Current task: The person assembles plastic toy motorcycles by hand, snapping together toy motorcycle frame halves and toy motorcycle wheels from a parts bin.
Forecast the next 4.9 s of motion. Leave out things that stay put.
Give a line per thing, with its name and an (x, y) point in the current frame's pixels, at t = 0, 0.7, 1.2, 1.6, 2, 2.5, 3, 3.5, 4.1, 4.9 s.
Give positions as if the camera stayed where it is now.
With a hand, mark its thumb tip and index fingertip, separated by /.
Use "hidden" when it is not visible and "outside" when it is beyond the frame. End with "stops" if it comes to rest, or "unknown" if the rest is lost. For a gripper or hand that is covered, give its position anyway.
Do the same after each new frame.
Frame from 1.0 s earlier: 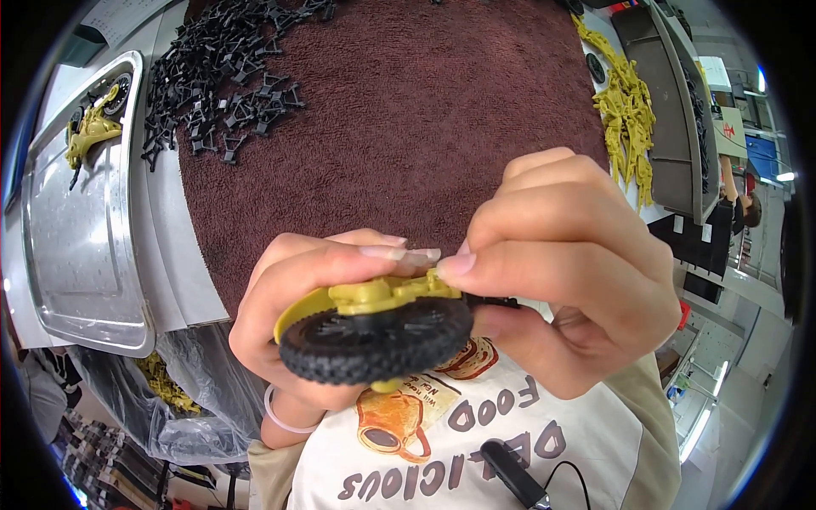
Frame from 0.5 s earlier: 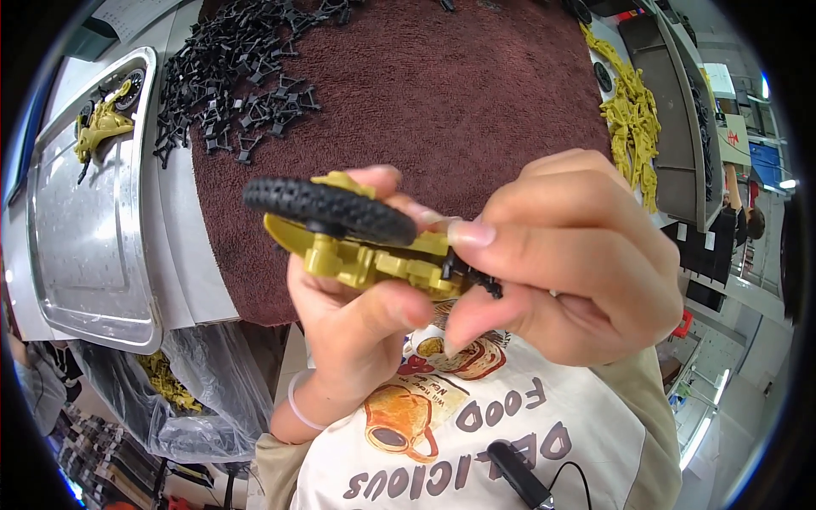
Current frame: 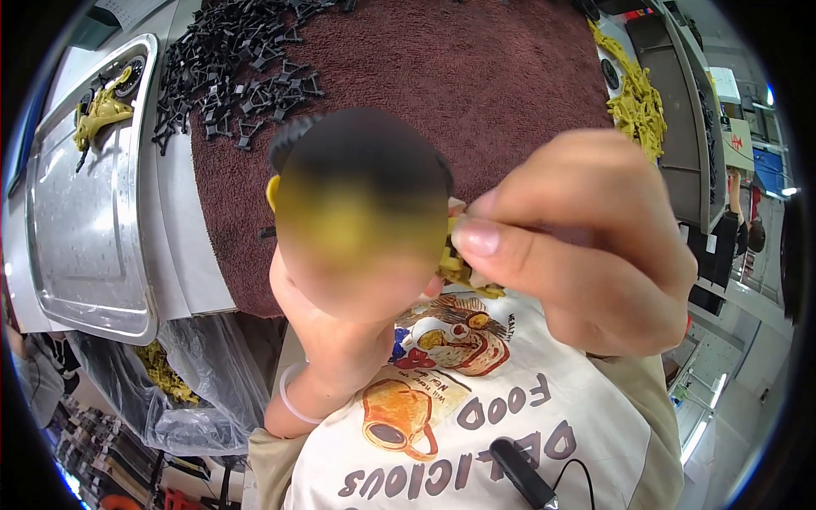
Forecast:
yellow toy motorcycle with black wheels: (383, 229) (411, 252) (421, 241) (410, 237) (404, 267) (406, 281) (398, 287) (402, 268) (417, 255) (410, 234)
left hand: (427, 284)/(380, 165) (439, 311)/(398, 186) (448, 287)/(428, 179) (443, 280)/(416, 180) (438, 306)/(373, 197) (432, 306)/(380, 205) (413, 360)/(362, 209) (429, 308)/(357, 211) (403, 330)/(338, 218) (314, 288)/(297, 216)
right hand: (481, 249)/(488, 222) (479, 275)/(508, 284) (491, 291)/(512, 278) (492, 272)/(503, 247) (464, 355)/(487, 219) (462, 299)/(493, 231) (470, 289)/(492, 238) (467, 305)/(495, 239) (471, 277)/(484, 204) (464, 263)/(481, 177)

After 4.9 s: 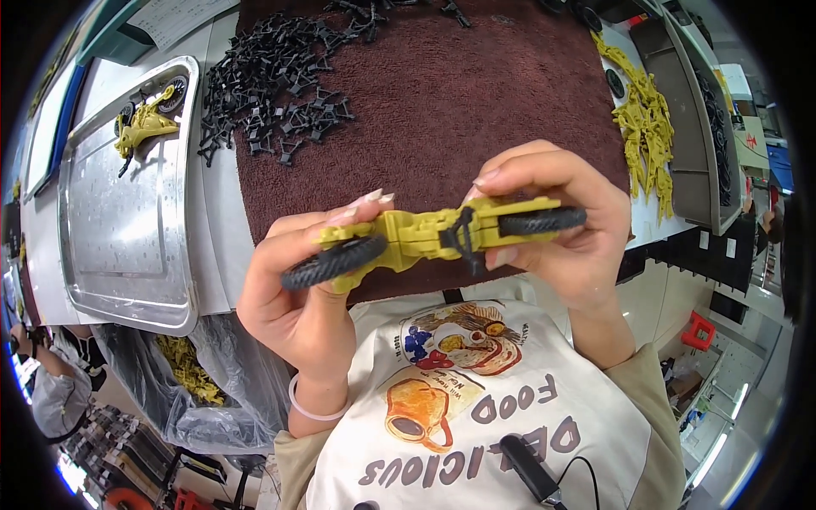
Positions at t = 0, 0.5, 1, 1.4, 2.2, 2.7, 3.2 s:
yellow toy motorcycle with black wheels: (427, 236) (422, 229) (464, 227) (463, 285) (481, 293) (496, 306) (451, 247)
left hand: (347, 277)/(334, 221) (326, 280)/(310, 224) (290, 275)/(245, 174) (461, 310)/(420, 230) (484, 301)/(459, 240) (494, 305)/(491, 258) (463, 286)/(421, 215)
right hand: (476, 262)/(486, 187) (470, 244)/(472, 191) (489, 285)/(504, 181) (481, 339)/(471, 247) (501, 339)/(504, 259) (507, 344)/(519, 285) (478, 291)/(470, 208)

